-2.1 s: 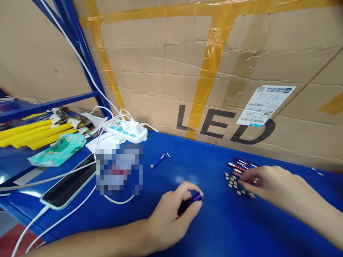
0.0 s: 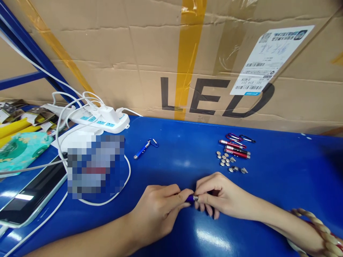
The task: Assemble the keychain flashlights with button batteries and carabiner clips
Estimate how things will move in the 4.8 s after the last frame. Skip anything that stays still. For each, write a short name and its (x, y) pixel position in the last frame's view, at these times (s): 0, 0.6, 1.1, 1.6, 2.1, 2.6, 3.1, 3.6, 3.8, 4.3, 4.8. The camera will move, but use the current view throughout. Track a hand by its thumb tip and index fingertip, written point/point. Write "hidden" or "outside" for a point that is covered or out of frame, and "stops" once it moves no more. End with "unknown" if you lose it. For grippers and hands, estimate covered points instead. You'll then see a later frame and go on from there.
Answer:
purple flashlight body: (189, 199) (187, 192) (181, 188) (184, 198) (185, 196) (190, 202) (189, 196) (173, 182) (170, 180) (175, 183) (178, 192)
small metal end cap: (196, 198) (194, 191) (190, 185) (194, 199) (195, 196) (189, 180) (185, 165) (180, 152) stops
silver button battery: hidden hidden hidden hidden hidden hidden hidden (212, 181) (212, 181) (208, 181) (202, 191)
left hand: (190, 200)/(194, 195) (184, 194)/(198, 192) (186, 189)/(191, 199) (186, 197)/(194, 204) (184, 199)/(190, 202) (186, 203)/(192, 202) (187, 198)/(197, 197) (181, 182)/(188, 179) (179, 178)/(182, 175) (185, 185)/(184, 189) (190, 193)/(191, 197)
right hand: (191, 204)/(196, 213) (191, 192)/(200, 214) (193, 193)/(191, 191) (197, 199)/(192, 202) (198, 197)/(196, 199) (193, 200)/(197, 219) (192, 194)/(197, 211) (211, 167)/(212, 175) (209, 166)/(207, 165) (207, 181)/(207, 182) (199, 190)/(198, 191)

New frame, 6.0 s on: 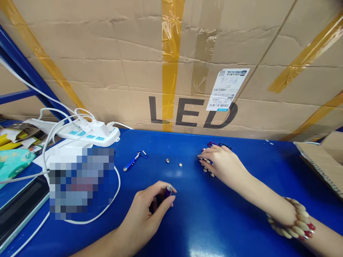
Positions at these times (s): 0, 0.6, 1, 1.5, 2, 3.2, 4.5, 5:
purple flashlight body: (166, 193) (167, 204) (167, 203) (166, 196) (169, 197) (169, 206) (170, 201) (165, 198)
silver button battery: (180, 165) (182, 172) (182, 194) (181, 213) (177, 192) hidden (178, 194) (174, 194)
left hand: (173, 195)/(176, 196) (177, 205)/(179, 205) (177, 204)/(178, 203) (174, 196)/(176, 196) (175, 198)/(174, 201) (177, 207)/(177, 206) (176, 202)/(174, 203) (174, 196)/(173, 211)
right hand: (202, 159)/(199, 159) (185, 172)/(183, 173) (184, 196)/(183, 193) (182, 219)/(181, 210) (177, 197)/(178, 197) (176, 205)/(175, 204) (181, 195)/(178, 197) (180, 196)/(177, 196)

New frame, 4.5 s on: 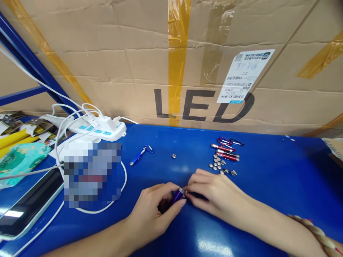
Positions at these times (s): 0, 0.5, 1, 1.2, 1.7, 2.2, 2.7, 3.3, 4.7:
purple flashlight body: (176, 198) (172, 195) (172, 195) (174, 198) (170, 193) (174, 208) (167, 191) (170, 184) (167, 182)
small metal end cap: (174, 156) (174, 156) (174, 156) (174, 156) (174, 156) (177, 175) (178, 176) (178, 180) (175, 179)
left hand: (182, 199)/(181, 200) (180, 194)/(179, 208) (179, 194)/(184, 200) (179, 198)/(184, 202) (175, 194)/(177, 197) (182, 210)/(184, 211) (175, 190)/(177, 196) (174, 184)/(180, 190) (172, 181)/(178, 188)
right hand: (188, 192)/(185, 194) (187, 195)/(184, 195) (186, 197)/(177, 195) (182, 199)/(175, 203) (171, 160)/(166, 154) (175, 177)/(173, 178) (175, 173)/(169, 176) (177, 178)/(177, 181) (175, 185)/(175, 178)

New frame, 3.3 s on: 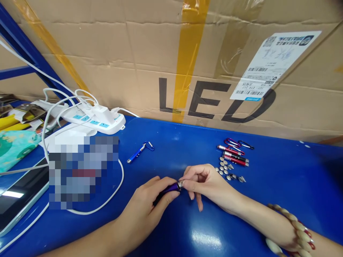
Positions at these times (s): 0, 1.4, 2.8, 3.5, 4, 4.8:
purple flashlight body: (171, 188) (167, 186) (179, 211) (173, 194) (171, 191) (170, 197)
small metal end cap: (181, 185) (177, 183) (187, 212) (183, 200) (180, 192) hidden
left hand: (176, 190)/(182, 197) (174, 186)/(180, 194) (175, 206)/(178, 221) (175, 194)/(183, 197) (176, 191)/(180, 194) (177, 196)/(181, 199)
right hand: (180, 184)/(180, 186) (178, 192)/(177, 182) (181, 216)/(192, 211) (174, 192)/(189, 219) (182, 186)/(192, 199) (236, 162)/(243, 165)

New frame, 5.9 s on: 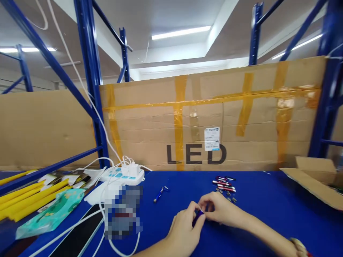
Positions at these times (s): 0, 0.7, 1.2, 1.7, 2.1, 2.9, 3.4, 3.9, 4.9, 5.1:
purple flashlight body: (197, 216) (193, 208) (195, 212) (198, 221) (199, 221) (195, 216) (197, 224) (188, 209) stops
small metal end cap: hidden (197, 208) (200, 211) (204, 219) (204, 220) (204, 217) hidden hidden hidden hidden
left hand: (201, 215)/(203, 216) (194, 209)/(198, 212) (196, 212)/(201, 218) (201, 222)/(205, 230) (201, 222)/(205, 223) (199, 215)/(204, 221) (199, 225)/(204, 232) (196, 206)/(197, 208) (197, 205)/(198, 205) (196, 206)/(198, 208)
right hand: (206, 215)/(199, 215) (198, 207)/(195, 210) (199, 208)/(198, 209) (203, 220)/(206, 220) (201, 223)/(205, 226) (207, 215)/(205, 218) (200, 221)/(207, 228) (218, 187)/(220, 190) (231, 196)/(231, 192) (229, 190)/(226, 191)

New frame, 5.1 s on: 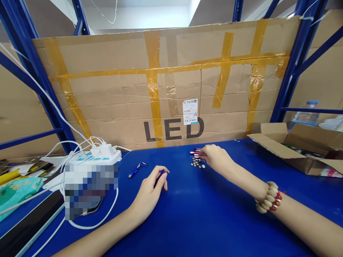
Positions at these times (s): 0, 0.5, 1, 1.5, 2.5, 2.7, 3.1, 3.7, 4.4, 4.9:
purple flashlight body: (160, 176) (167, 180) (169, 183) (170, 190) (169, 185) (167, 182) (166, 183) (170, 190) (169, 188) (161, 180)
small metal end cap: hidden (173, 176) (176, 180) (178, 188) (175, 180) (174, 179) (174, 179) (178, 188) (176, 185) hidden
left hand: (167, 172)/(170, 174) (172, 179)/(173, 188) (173, 183)/(177, 190) (175, 190)/(181, 195) (173, 187)/(180, 184) (171, 183)/(175, 181) (170, 183)/(176, 181) (174, 191)/(177, 193) (172, 189)/(177, 189) (169, 175)/(170, 175)
right hand: (201, 156)/(199, 157) (173, 175)/(171, 176) (174, 181)/(176, 182) (178, 185)/(181, 193) (171, 182)/(182, 194) (174, 179)/(180, 184) (179, 176)/(174, 179) (174, 188)/(179, 189) (172, 186)/(178, 192) (200, 156)/(202, 157)

